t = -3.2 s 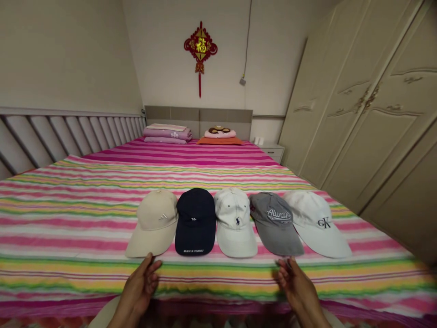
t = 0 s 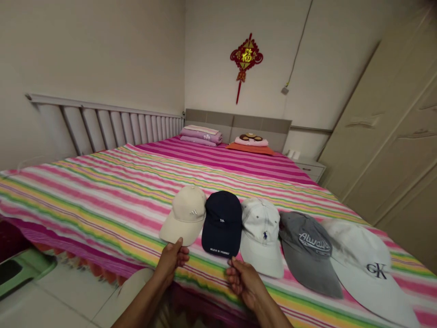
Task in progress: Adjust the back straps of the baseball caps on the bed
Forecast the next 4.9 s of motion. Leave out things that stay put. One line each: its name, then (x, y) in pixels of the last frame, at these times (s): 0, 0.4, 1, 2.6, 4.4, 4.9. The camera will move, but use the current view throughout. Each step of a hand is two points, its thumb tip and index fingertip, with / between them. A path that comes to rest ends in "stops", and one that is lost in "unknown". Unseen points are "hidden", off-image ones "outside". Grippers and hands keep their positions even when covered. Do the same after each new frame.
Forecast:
beige baseball cap: (184, 214) (184, 214) (184, 214) (184, 214) (183, 217) (219, 276)
left hand: (185, 238)/(184, 248) (187, 240)/(185, 246) (186, 241)/(187, 248) (215, 273)/(205, 290) (172, 254)/(170, 239) unknown
right hand: (230, 254)/(231, 263) (262, 258)/(264, 271) (264, 260)/(264, 271) (271, 290)/(283, 262) unknown

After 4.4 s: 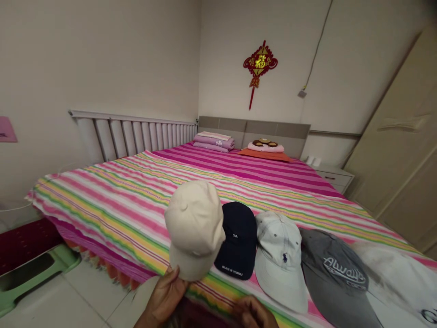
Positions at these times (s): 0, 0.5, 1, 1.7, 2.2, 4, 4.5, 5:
beige baseball cap: (195, 228) (231, 302) outside outside outside (184, 219) stops
navy baseball cap: (238, 239) (238, 239) (238, 239) (238, 239) (238, 239) (238, 239) (230, 235) (226, 299)

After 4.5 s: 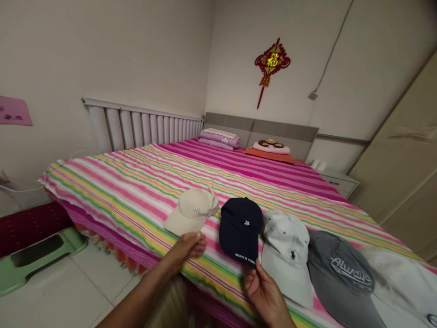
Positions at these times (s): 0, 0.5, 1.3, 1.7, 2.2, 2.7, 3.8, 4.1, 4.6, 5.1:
navy baseball cap: (240, 229) (243, 286) outside outside (258, 315) (221, 273) (192, 208) stops
white cap with polo logo: (286, 252) (286, 252) (286, 252) (286, 252) (286, 252) (286, 252) (286, 252) (295, 256) (274, 274) (277, 319)
left hand: (199, 231)/(200, 237) (219, 244)/(224, 234) (247, 292)/(247, 283) (238, 265)/(239, 269) (221, 280)/(228, 276) (179, 273)/(183, 257) (168, 210)/(167, 208) (187, 238)/(188, 230) (225, 230)/(239, 240) (237, 252)/(243, 247)
right hand: (254, 260)/(258, 264) (260, 320)/(249, 308) (267, 277)/(269, 294) (292, 261)/(292, 276) (277, 282)/(274, 273) (286, 252)/(287, 248) unknown

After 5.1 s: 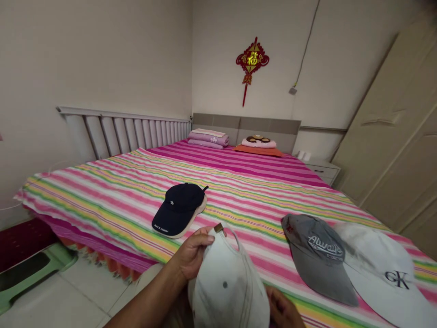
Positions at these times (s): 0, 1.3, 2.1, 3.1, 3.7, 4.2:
white cap with polo logo: (229, 284) outside (249, 296) (182, 199) (178, 201) (180, 202)
left hand: (214, 240)/(220, 235) (222, 262)/(226, 273) (197, 308)/(210, 293) (161, 204)/(165, 197) (156, 212)/(160, 208) (165, 210)/(157, 198)
right hand: (261, 296)/(257, 298) (253, 253)/(252, 268) (271, 241)/(268, 236) (274, 261)/(272, 262) (273, 262)/(272, 263) (304, 279)/(304, 281)

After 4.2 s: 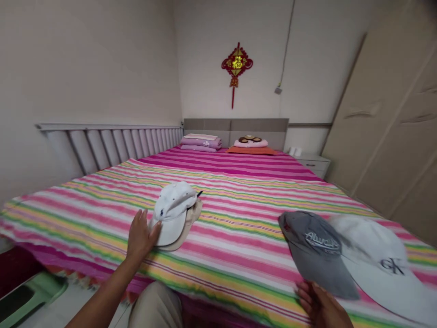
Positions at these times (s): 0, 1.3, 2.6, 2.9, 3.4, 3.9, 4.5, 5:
gray "Always" cap: (316, 250) (252, 308) outside outside outside outside outside outside
left hand: (159, 223)/(150, 212) (223, 257)/(232, 243) (244, 297)/(237, 293) (248, 302)/(239, 297) (243, 291)/(238, 294) (244, 298)/(239, 298) (219, 267)/(217, 272) (217, 323)/(228, 306)

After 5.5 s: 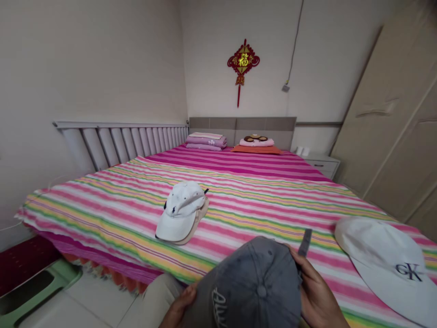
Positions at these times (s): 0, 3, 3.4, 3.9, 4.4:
gray "Always" cap: (251, 287) (181, 208) stops
white CK cap: (389, 266) (284, 311) outside outside outside
left hand: (197, 292)/(205, 285) (242, 261)/(238, 249) (264, 290)/(263, 294) (256, 296)/(254, 296) (236, 264)/(236, 266)
right hand: (286, 253)/(283, 247) (311, 309)/(293, 298) (279, 281)/(270, 287) (267, 280)/(274, 296) (290, 312)/(284, 310)

